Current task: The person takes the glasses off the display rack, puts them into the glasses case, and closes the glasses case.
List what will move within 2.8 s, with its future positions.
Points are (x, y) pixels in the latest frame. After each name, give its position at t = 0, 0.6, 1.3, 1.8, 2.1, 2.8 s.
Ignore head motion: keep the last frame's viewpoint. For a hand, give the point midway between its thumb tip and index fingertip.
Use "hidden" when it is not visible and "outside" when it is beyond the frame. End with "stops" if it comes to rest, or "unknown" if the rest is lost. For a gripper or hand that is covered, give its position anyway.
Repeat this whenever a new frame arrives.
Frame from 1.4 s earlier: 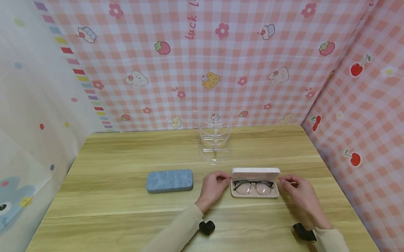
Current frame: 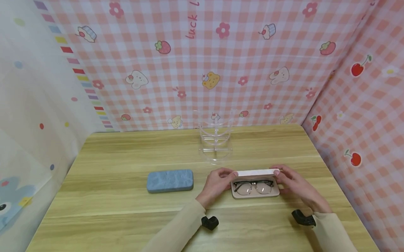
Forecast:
left hand: (234, 171) (234, 173) (235, 179) stops
right hand: (268, 169) (269, 173) (269, 178) (269, 180) stops

